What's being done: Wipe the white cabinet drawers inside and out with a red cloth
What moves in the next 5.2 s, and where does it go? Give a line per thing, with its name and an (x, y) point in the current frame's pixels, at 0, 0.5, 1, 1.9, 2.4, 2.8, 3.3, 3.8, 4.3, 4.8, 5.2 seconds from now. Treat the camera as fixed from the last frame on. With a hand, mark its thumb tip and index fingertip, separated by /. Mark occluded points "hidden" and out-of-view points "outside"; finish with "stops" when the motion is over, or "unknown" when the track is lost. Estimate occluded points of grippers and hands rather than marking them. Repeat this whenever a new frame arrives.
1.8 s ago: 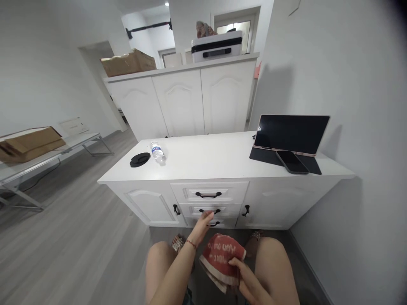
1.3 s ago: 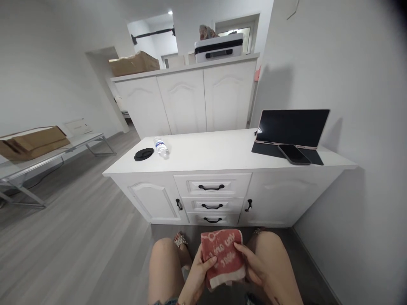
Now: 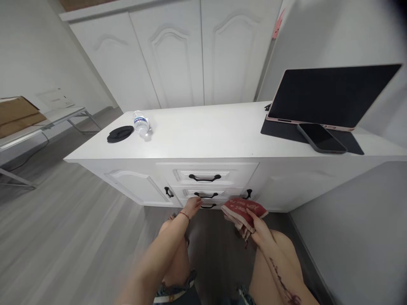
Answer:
red cloth with white lettering: (243, 212) (241, 211) (238, 214) (229, 218) (197, 206) (189, 216) (194, 194) (207, 193) (218, 197) (216, 218) (210, 209)
white drawer with black handle: (207, 194) (207, 194) (207, 199) (205, 219) (204, 225) stops
left hand: (200, 197)/(199, 196) (205, 194)/(201, 194) (204, 204)/(200, 204) (204, 234)/(199, 233) (203, 246)/(199, 241) stops
right hand: (244, 208)/(245, 206) (241, 207)/(243, 206) (243, 210)/(242, 206) (231, 206)/(230, 206) (197, 214)/(194, 209) (192, 224)/(186, 222) (189, 201)/(187, 196) (202, 197)/(204, 187) (219, 206)/(216, 200) (217, 230)/(215, 226) unknown

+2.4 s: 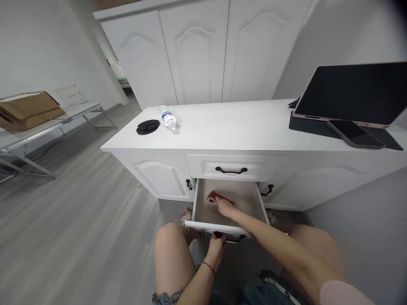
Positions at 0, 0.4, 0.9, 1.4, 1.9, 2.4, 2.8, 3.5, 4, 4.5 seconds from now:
red cloth with white lettering: (218, 198) (209, 208) (212, 188) (226, 187) (237, 192) (236, 211) (230, 202) (220, 189) (230, 188) (280, 193)
white drawer with black handle: (228, 216) (228, 214) (228, 214) (227, 215) (228, 216) (227, 217) (228, 216) (227, 215) (227, 212) (226, 199)
left hand: (227, 235)/(222, 231) (228, 235)/(222, 230) (227, 235)/(222, 230) (227, 235)/(223, 230) (227, 234)/(223, 232) (228, 233)/(223, 233) (227, 233)/(223, 232) (227, 234)/(223, 231) (226, 227)/(222, 225) (226, 207)/(222, 208)
right hand: (219, 206)/(215, 202) (213, 216)/(206, 214) (208, 194)/(205, 190) (221, 191)/(221, 182) (238, 200)/(235, 195) (239, 222)/(236, 219) unknown

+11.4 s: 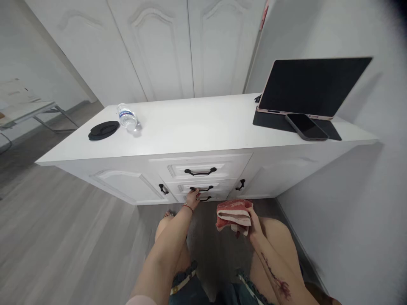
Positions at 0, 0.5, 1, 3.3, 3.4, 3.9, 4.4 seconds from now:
red cloth with white lettering: (234, 216) (232, 217) (217, 247) (243, 244) (247, 242) (251, 239) (256, 225)
white drawer with black handle: (200, 169) (200, 169) (200, 169) (200, 169) (200, 169) (201, 171) (203, 183)
left hand: (201, 188)/(197, 190) (205, 193)/(205, 198) (203, 247)/(205, 232) unknown
right hand: (259, 215)/(254, 211) (244, 205)/(240, 202) (234, 233)/(225, 233) (254, 243)/(248, 234) (261, 238)/(252, 233) (266, 229)/(255, 230) (269, 217)/(262, 211)

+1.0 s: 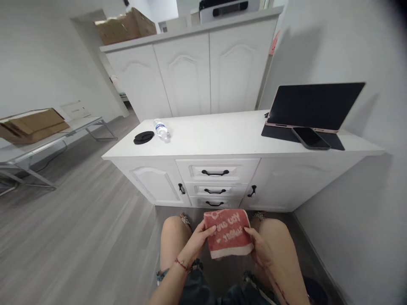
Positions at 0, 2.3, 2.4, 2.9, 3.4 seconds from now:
red cloth with white lettering: (228, 232) (250, 226) (253, 226) (256, 223) (260, 212)
white drawer with black handle: (216, 171) (216, 171) (216, 171) (216, 171) (217, 180)
right hand: (243, 223)/(236, 225) (258, 224)/(254, 221) (264, 222)/(258, 221) (269, 215)/(261, 218) (272, 205)/(266, 203)

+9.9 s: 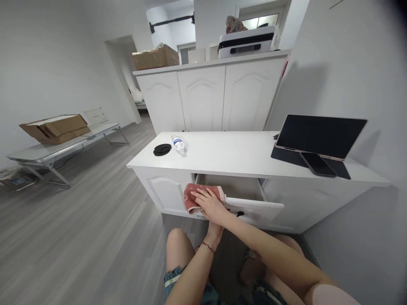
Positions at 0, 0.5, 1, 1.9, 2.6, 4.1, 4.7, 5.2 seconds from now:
red cloth with white lettering: (201, 197) (208, 200) (228, 202) (260, 211) (264, 217) (203, 211) (258, 215) hidden
right hand: (201, 207)/(193, 204) (206, 211)/(197, 206) (226, 216)/(217, 210) (255, 224)/(245, 213) (256, 226)/(252, 214) (217, 207)/(212, 201) (269, 215)/(261, 208) unknown

